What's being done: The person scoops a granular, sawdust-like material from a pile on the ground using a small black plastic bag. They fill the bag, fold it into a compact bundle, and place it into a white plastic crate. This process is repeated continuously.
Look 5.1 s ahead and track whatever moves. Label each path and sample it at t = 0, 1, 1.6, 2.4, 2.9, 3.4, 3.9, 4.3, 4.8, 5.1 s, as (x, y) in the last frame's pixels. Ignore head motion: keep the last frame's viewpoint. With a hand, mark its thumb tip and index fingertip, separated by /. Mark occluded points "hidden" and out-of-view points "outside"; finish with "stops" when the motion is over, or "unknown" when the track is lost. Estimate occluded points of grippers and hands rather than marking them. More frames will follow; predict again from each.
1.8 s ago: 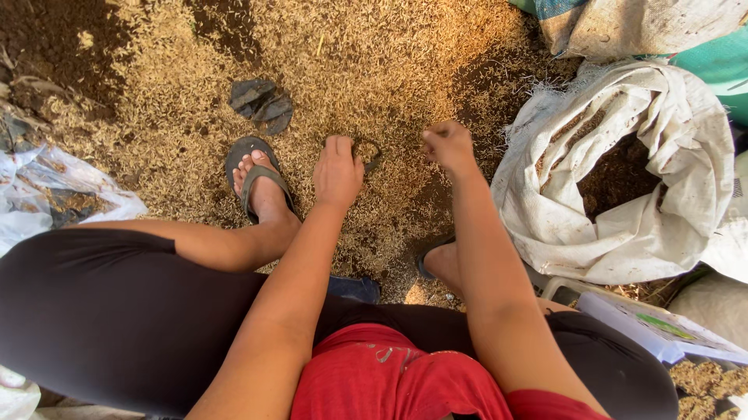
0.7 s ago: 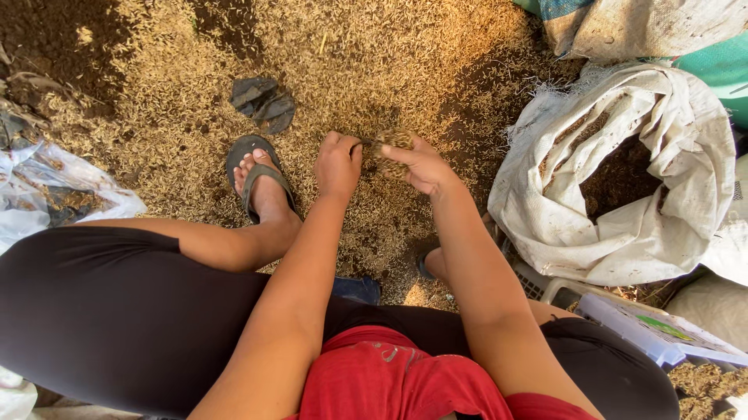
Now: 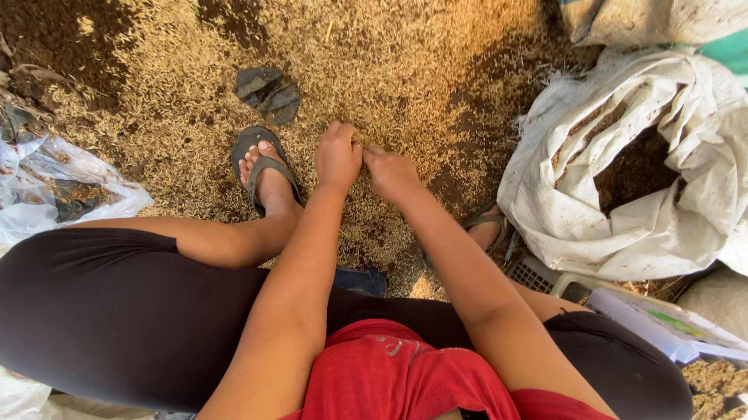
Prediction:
left hand: (356, 146)/(356, 138) (366, 146)/(357, 134) (357, 147)/(340, 136) (350, 147)/(350, 142) (354, 144)/(353, 133) (357, 142)/(353, 141) (363, 140)/(364, 137) (367, 138)/(362, 127) (365, 138)/(366, 137) (361, 135)/(364, 133)
right hand: (381, 172)/(368, 159) (394, 131)/(396, 116) (425, 135)/(432, 129) (365, 159)/(366, 148) (368, 158)/(382, 143) (366, 157)/(365, 146) (372, 158)/(374, 147) (369, 157)/(387, 144) (378, 160)/(373, 148) (381, 143)/(379, 140)

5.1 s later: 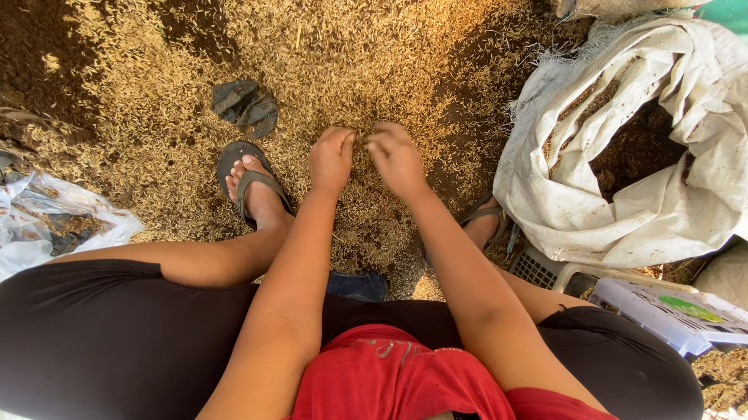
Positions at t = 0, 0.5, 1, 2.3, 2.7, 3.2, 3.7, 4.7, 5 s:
small black planting bag filled with husks: (362, 140) (358, 153) (364, 153) (360, 147) (357, 143) (359, 148) (421, 132) outside outside
left hand: (351, 136)/(355, 134) (350, 147)/(347, 143) (355, 149)/(355, 144) (352, 145)/(349, 137) (347, 156)/(341, 133) (353, 145)/(346, 135) (342, 116)/(338, 116) (381, 193)/(373, 170) (377, 200)/(366, 176)
right hand: (374, 142)/(373, 139) (411, 156)/(418, 147) (412, 142)/(411, 138) (366, 145)/(368, 136) (356, 155)/(366, 139) (357, 148)/(362, 138) (438, 123)/(445, 143) outside outside

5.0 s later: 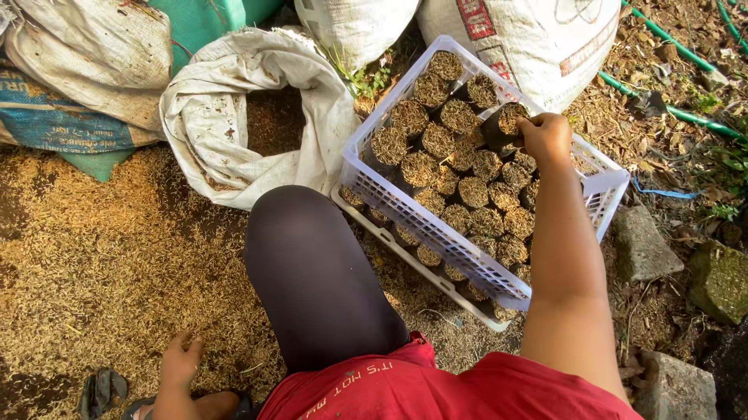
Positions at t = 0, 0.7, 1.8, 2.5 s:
small black planting bag filled with husks: (505, 126) (495, 113) hidden hidden
empty crumpled black plastic bag: (102, 392) (102, 392) (97, 380) (45, 264)
left hand: (202, 331)/(188, 328) (193, 335)/(180, 336) (99, 393)/(77, 406) (23, 300)/(23, 300)
right hand: (517, 119)/(521, 130) (528, 81)/(531, 98) (106, 263)/(91, 240) (50, 342)/outside

